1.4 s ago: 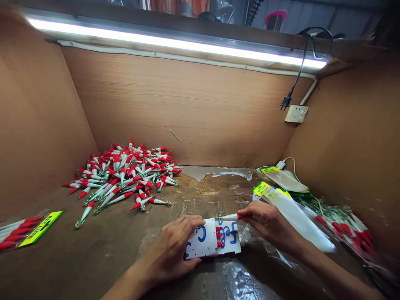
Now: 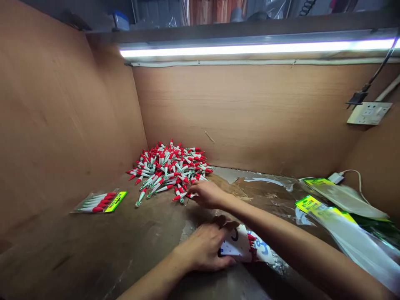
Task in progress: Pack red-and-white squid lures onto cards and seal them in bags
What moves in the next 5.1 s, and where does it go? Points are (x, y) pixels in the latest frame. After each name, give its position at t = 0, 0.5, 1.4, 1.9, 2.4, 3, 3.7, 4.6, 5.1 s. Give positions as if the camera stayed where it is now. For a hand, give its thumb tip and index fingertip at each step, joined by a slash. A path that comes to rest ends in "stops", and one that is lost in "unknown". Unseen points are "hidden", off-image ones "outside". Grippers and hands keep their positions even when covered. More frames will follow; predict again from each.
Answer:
white card sleeve with blue lettering: (242, 244) (243, 245) (253, 243) (256, 248) (257, 250) (258, 249) (244, 250) (271, 224) (263, 229)
clear bag with yellow-green header: (347, 242) (347, 242) (347, 242) (347, 242) (347, 242) (349, 240) (224, 221) (213, 228) (213, 230)
red-and-white squid lure: (251, 238) (250, 239) (261, 236) (264, 239) (264, 242) (266, 242) hidden hidden hidden
red-and-white squid lure: hidden (187, 179) (265, 226) (260, 231) (262, 235) (263, 233) hidden hidden hidden
left hand: (235, 266)/(241, 226) (235, 269)/(240, 228) (237, 260)/(246, 231) (238, 268)/(249, 238) (240, 268)/(251, 238) (246, 276)/(252, 236) (222, 210)/(218, 218) (211, 213)/(214, 217) (212, 217)/(214, 220)
right hand: (195, 197)/(190, 196) (189, 183)/(188, 186) (277, 228)/(278, 228) (264, 234)/(262, 233) (270, 228)/(263, 220) (328, 209)/(331, 214) (246, 246)/(237, 230) (278, 250)/(279, 232) (292, 253)/(285, 237)

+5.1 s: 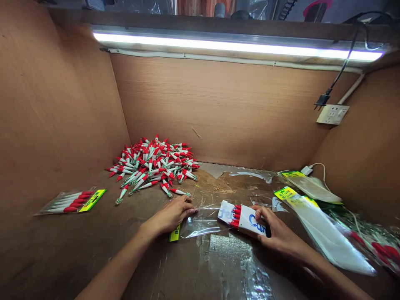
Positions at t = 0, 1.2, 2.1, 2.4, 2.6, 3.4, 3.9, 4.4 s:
white card sleeve with blue lettering: (242, 218) (236, 234) (234, 235) (233, 237) (232, 239) (217, 191) (234, 216) (249, 173)
clear bag with yellow-green header: (196, 223) (193, 226) (198, 228) (196, 228) (190, 230) (250, 231) (248, 248) (228, 242)
left hand: (195, 211)/(197, 214) (228, 248)/(222, 235) (229, 246)/(228, 250) (234, 255)/(234, 224) (234, 273)/(235, 220) (208, 198)/(218, 173) (226, 216)/(235, 198) (214, 207)/(228, 197)
right hand: (265, 237)/(261, 224) (257, 253)/(243, 228) (252, 260)/(234, 219) (247, 261)/(234, 231) (242, 262)/(230, 234) (250, 192)/(245, 162) (236, 201)/(228, 176) (264, 161)/(261, 151)

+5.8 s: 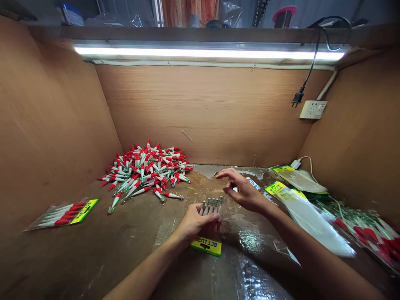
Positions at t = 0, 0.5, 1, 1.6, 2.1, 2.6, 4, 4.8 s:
clear bag with yellow-green header: (209, 227) (207, 228) (212, 224) (214, 214) (214, 218) (211, 217) (214, 238) (218, 251)
left hand: (221, 216)/(215, 217) (219, 214)/(214, 214) (218, 219)/(217, 214) (212, 207)/(210, 207) (217, 214)/(217, 205) (216, 213)/(216, 211) (210, 203)/(213, 199) (211, 213)/(216, 218)
right hand: (227, 188)/(217, 182) (228, 193)/(219, 200) (230, 193)/(219, 197) (229, 190)/(221, 192) (224, 194)/(221, 196) (221, 193)/(218, 195) (213, 200)/(209, 198) (216, 205)/(215, 207)

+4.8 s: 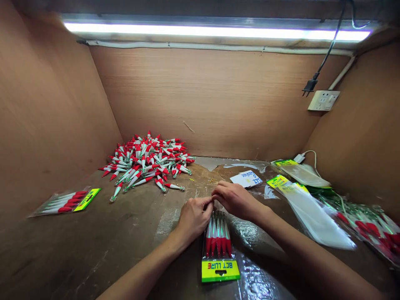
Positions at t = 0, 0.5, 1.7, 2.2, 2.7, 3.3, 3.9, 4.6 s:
clear bag with yellow-green header: (219, 240) (220, 228) (220, 229) (223, 244) (221, 246) (219, 247) (221, 249) (219, 254)
left hand: (213, 204)/(217, 209) (213, 193)/(218, 191) (211, 191)/(216, 190) (221, 207)/(220, 210) (221, 219)/(221, 202) (219, 216)/(218, 211) (219, 234)/(219, 219) (199, 231)/(205, 224)
right hand: (217, 196)/(216, 198) (229, 172)/(229, 176) (259, 184)/(253, 176) (231, 210)/(231, 216) (231, 216)/(223, 205) (227, 217)/(223, 215) (230, 222)/(224, 223) (238, 226)/(227, 223)

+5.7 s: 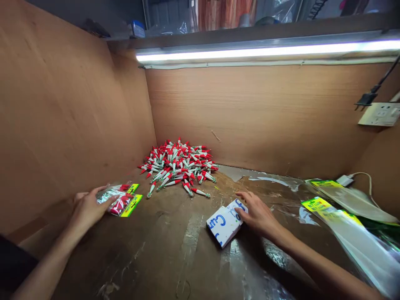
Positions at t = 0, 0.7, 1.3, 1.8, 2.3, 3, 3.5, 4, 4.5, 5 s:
white card sleeve with blue lettering: (227, 222) (213, 223) (213, 223) (213, 223) (213, 223) (213, 223) (213, 223) (224, 217) (220, 194) (228, 198)
clear bag with yellow-green header: (119, 201) (111, 204) stops
red-and-white squid lure: hidden hidden hidden hidden hidden (193, 158) (221, 162) (253, 195) (251, 188) (235, 210)
red-and-white squid lure: hidden hidden hidden hidden hidden hidden (210, 192) (255, 235) stops
left hand: (115, 195)/(107, 190) (168, 180)/(164, 172) (171, 176)/(169, 171) (182, 180)/(175, 175) (174, 177)/(170, 176) (175, 178)/(172, 175) (175, 177)/(173, 174) (224, 223)/(218, 198) (208, 208)/(212, 187) (212, 214)/(224, 189)
right hand: (239, 207)/(236, 195) (184, 185)/(188, 183) (183, 170)/(183, 171) (197, 165)/(198, 168) (180, 179)/(188, 169) (192, 163)/(194, 165) (225, 166)/(220, 162) (258, 192)/(254, 187) (260, 188)/(256, 188) (241, 211)/(238, 212)

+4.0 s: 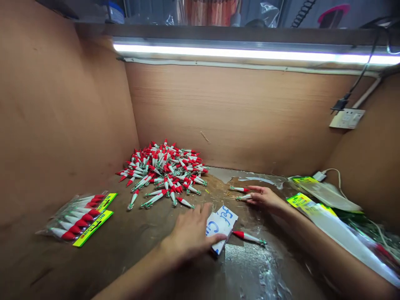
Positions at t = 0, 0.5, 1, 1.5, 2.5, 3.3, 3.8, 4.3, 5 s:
white card sleeve with blue lettering: (221, 227) (215, 202) (224, 206) (226, 209) (226, 209) (230, 226) (227, 229) (228, 231) (223, 229)
red-and-white squid lure: (244, 197) (244, 191) (229, 216) (228, 219) (229, 220) (237, 239) (236, 240) (237, 242) (237, 239)
red-and-white squid lure: (249, 238) (249, 238) (249, 238) (249, 238) (238, 206) (236, 233) stops
red-and-white squid lure: (239, 189) (239, 189) (239, 189) (239, 189) (239, 189) (240, 180) (238, 177) (239, 189) (234, 228)
left hand: (219, 232)/(211, 204) (201, 217)/(204, 193) (205, 223)/(217, 196) (205, 223)/(219, 197) (206, 225)/(217, 198) (212, 244)/(224, 211) (213, 248)/(223, 217) (212, 251)/(224, 218) (215, 248)/(223, 214)
right hand: (249, 194)/(245, 189) (253, 191)/(248, 191) (236, 217)/(233, 218) (235, 220)/(233, 220) (247, 204)/(247, 202) (243, 183)/(241, 182) (241, 180)/(241, 180) (247, 197)/(242, 198) (235, 226)/(232, 227)

